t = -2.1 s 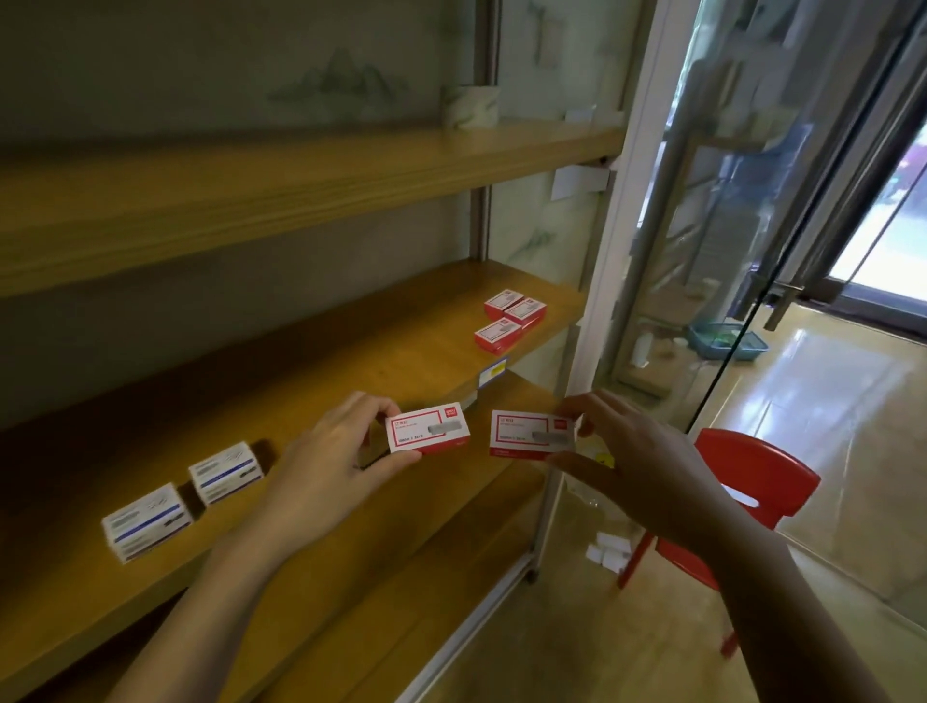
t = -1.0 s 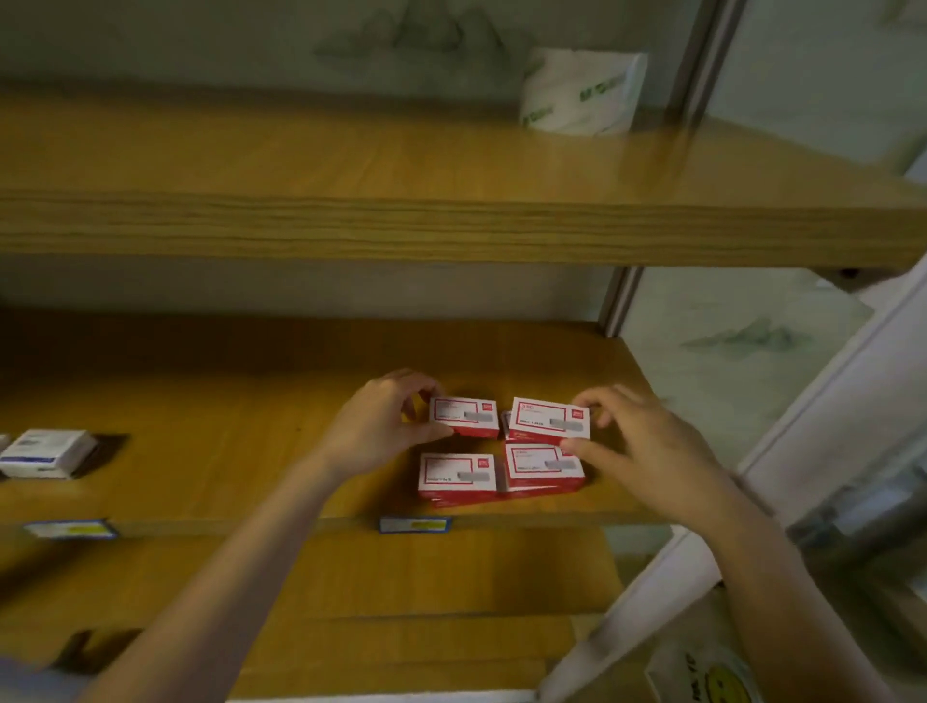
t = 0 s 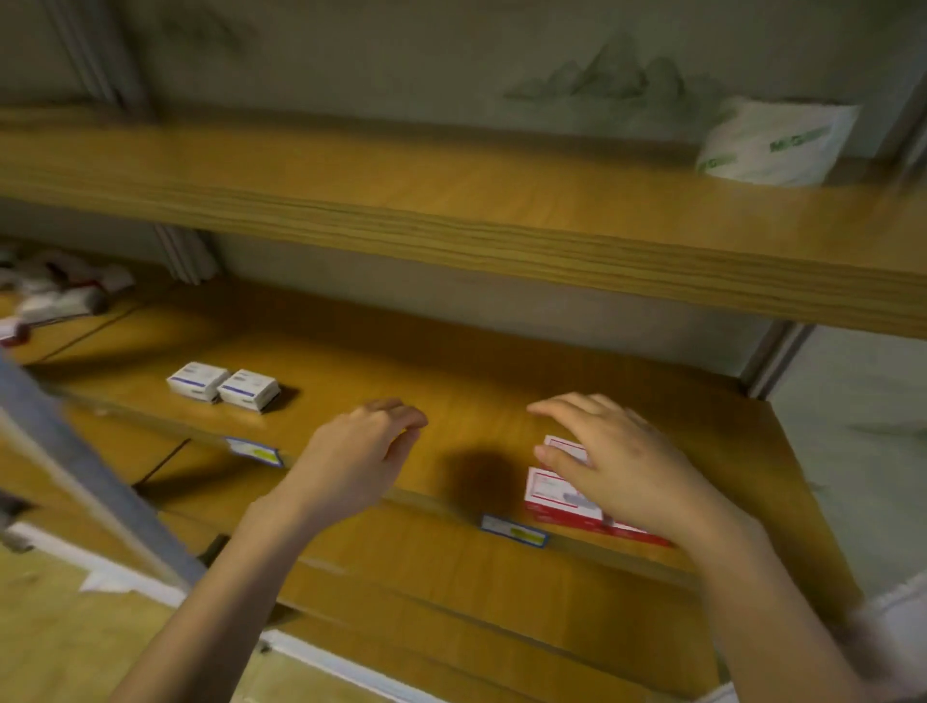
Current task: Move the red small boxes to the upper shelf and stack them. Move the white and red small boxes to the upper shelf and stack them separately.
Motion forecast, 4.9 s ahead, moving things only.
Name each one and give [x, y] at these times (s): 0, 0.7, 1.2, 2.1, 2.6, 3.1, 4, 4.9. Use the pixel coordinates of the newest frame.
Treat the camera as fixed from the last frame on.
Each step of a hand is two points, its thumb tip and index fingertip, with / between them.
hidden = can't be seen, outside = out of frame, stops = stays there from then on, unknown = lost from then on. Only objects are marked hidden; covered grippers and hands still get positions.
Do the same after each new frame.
left hand: [423, 418]/[436, 411] outside outside outside outside outside outside outside
right hand: [529, 434]/[515, 387] outside outside outside outside outside outside outside

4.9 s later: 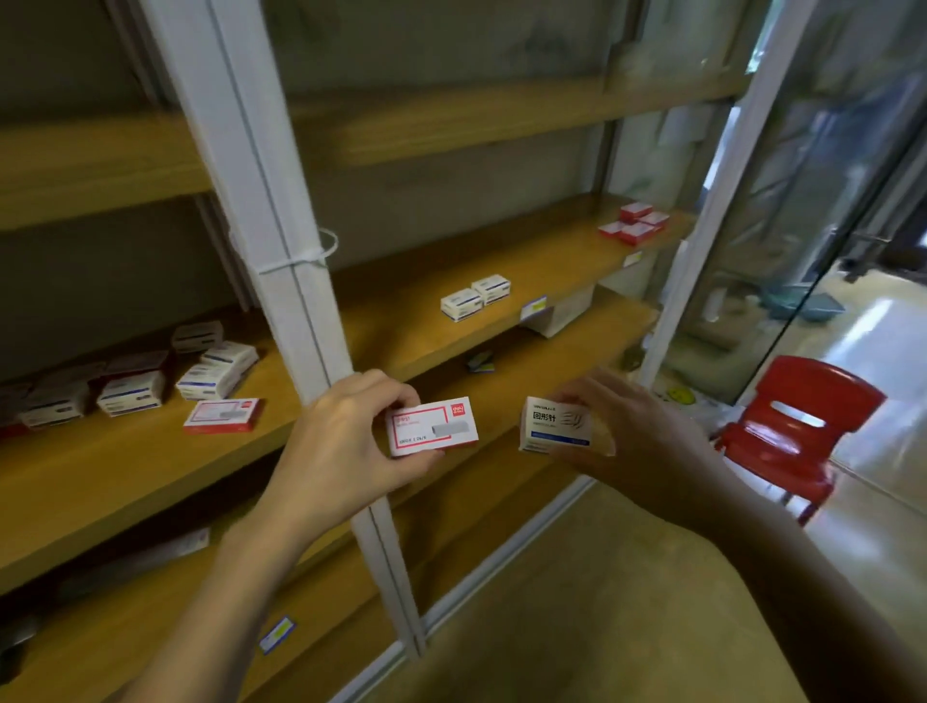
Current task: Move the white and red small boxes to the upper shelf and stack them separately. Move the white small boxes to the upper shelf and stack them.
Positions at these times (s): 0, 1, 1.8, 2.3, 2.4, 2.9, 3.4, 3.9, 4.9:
red staple box: [432, 426] [488, 280] [510, 264] [614, 222] [623, 222] [637, 225] stops
white paper clip box with blue stripe: [556, 426] [555, 274] [493, 271] stops
left hand: [455, 454]/[431, 408] [512, 280]/[487, 257] [539, 258]/[508, 245] [637, 217]/[614, 207] [645, 217]/[623, 209] [658, 219]/[630, 210] [633, 274]/[608, 270] [592, 395]/[552, 393] [112, 562]/[50, 555]
right hand: [545, 446]/[537, 387] [556, 277]/[543, 253] [544, 252]/[519, 231] [668, 222]/[644, 213] [682, 220]/[657, 210] [709, 210]/[684, 199] [671, 235]/[642, 229] [625, 321]/[586, 316] [189, 512]/[122, 502]

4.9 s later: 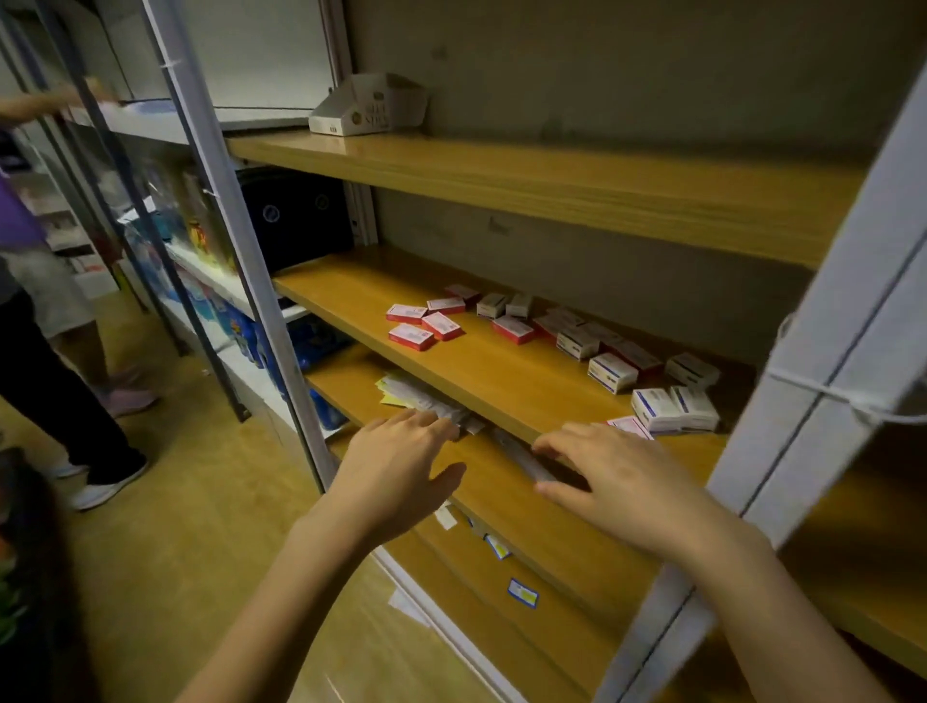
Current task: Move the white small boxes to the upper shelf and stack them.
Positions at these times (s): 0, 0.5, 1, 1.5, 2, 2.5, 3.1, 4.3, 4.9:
white paper clip box with blue stripe: [613, 371] [613, 371] [607, 368] [588, 366] [568, 379] [653, 529] hidden outside outside
white paper clip box with blue stripe: [578, 342] [578, 342] [578, 342] [575, 341] [571, 351] [606, 445] outside outside outside
left hand: [476, 450]/[472, 415] [491, 364]/[495, 348] [510, 331]/[525, 319] [561, 338]/[585, 306] [551, 351]/[571, 328] [576, 455]/[608, 420] outside outside outside
right hand: [521, 474]/[511, 427] [533, 375]/[541, 350] [590, 360]/[623, 342] [567, 359]/[602, 342] [547, 378]/[590, 350] [618, 525]/[691, 494] unknown

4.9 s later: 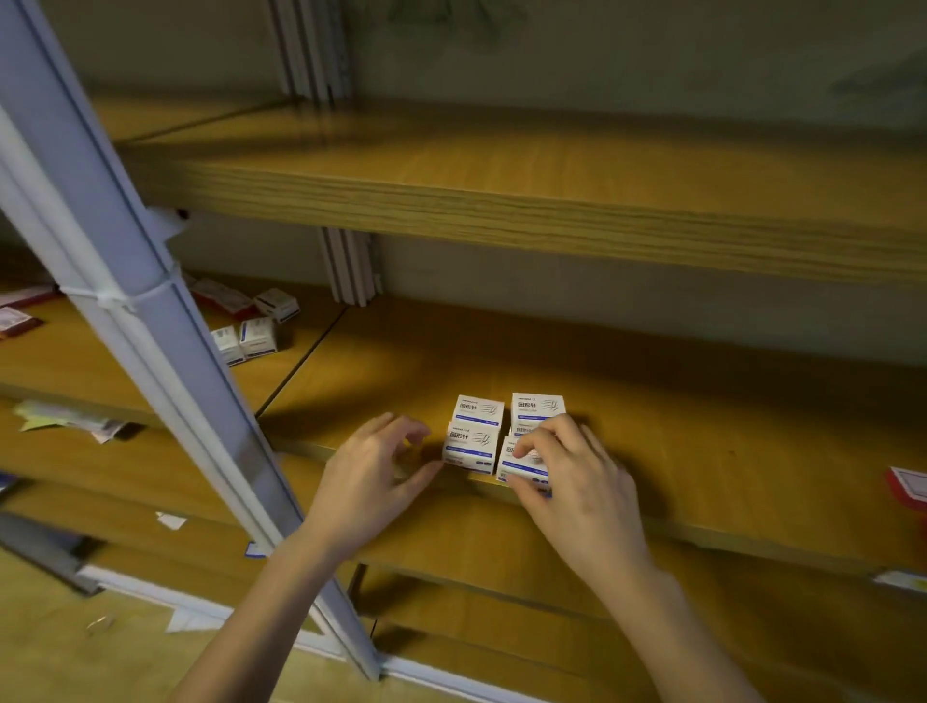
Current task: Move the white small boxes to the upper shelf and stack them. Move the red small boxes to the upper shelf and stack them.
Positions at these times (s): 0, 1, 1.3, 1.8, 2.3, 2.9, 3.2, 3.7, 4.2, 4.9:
red staple box: [13, 322] [13, 322] [13, 322] [13, 322] [13, 322] [16, 310] outside outside outside outside
left hand: [446, 463]/[435, 432] outside outside outside outside outside outside outside outside outside/[460, 654]
right hand: [502, 469]/[512, 440] outside outside outside outside/[3, 300] outside/[22, 283] outside/[10, 290] outside outside outside

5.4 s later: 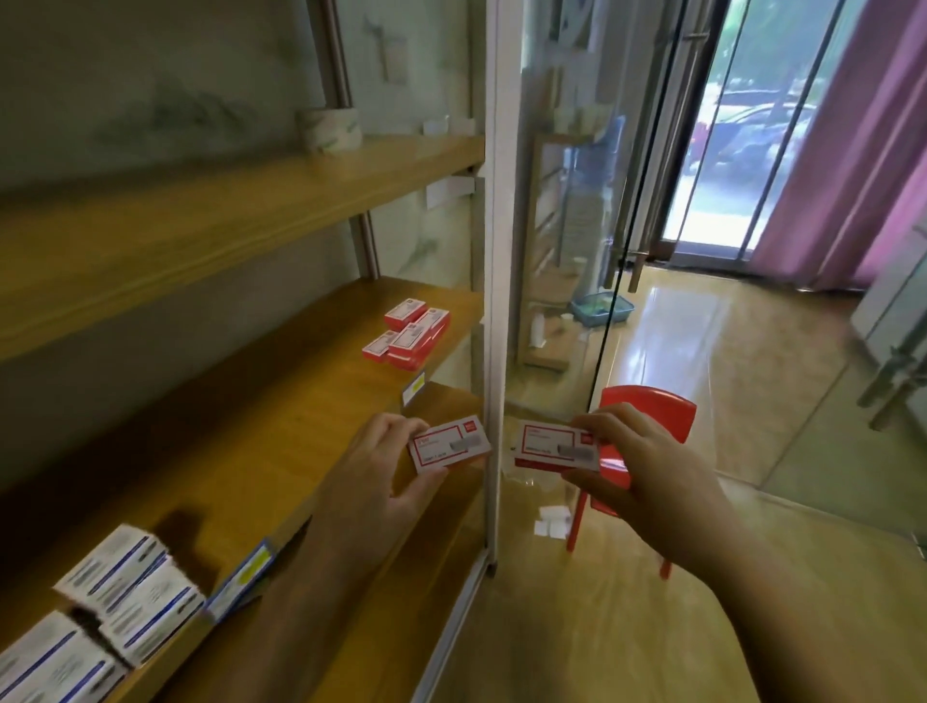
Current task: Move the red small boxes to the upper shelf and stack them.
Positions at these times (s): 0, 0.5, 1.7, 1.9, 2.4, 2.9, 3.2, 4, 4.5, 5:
red staple box: [449, 444] [443, 341] [409, 323] stops
red staple box: [556, 448] [528, 324] [433, 312] stops
left hand: [451, 461]/[432, 418] [453, 343]/[425, 316] [418, 300]/[381, 307] [422, 309]/[390, 321] [462, 385]/[439, 417] outside outside unknown
right hand: [559, 480]/[562, 424] [538, 331]/[524, 300] [445, 306]/[425, 292] [447, 305]/[425, 291] [455, 334]/[429, 334] [445, 572]/[388, 594] outside unknown

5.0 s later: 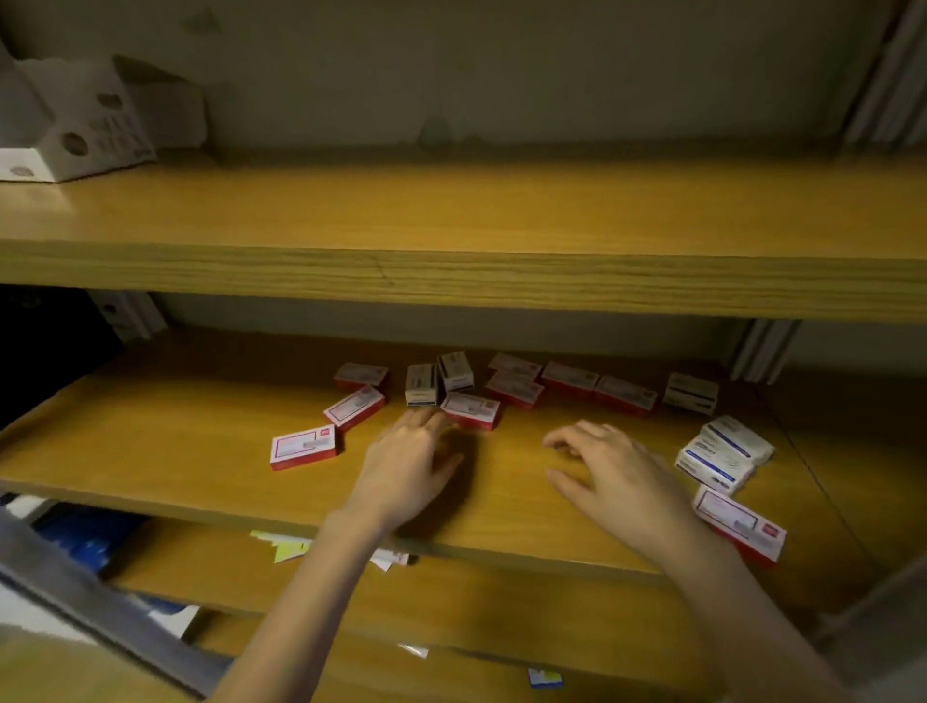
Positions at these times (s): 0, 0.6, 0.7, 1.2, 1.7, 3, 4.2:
red staple box: [471, 410] [463, 414] [451, 416] [431, 418] [565, 489] hidden outside
red staple box: [514, 387] [514, 387] [514, 387] [529, 412] [717, 557] hidden outside
left hand: [465, 446]/[459, 405] [451, 423]/[451, 395] [438, 426]/[436, 395] [414, 437]/[412, 402] [550, 518]/[561, 452] unknown
right hand: [540, 462]/[531, 425] [518, 397]/[541, 366] [514, 397]/[540, 366] [527, 419]/[551, 386] [733, 599]/[760, 528] unknown

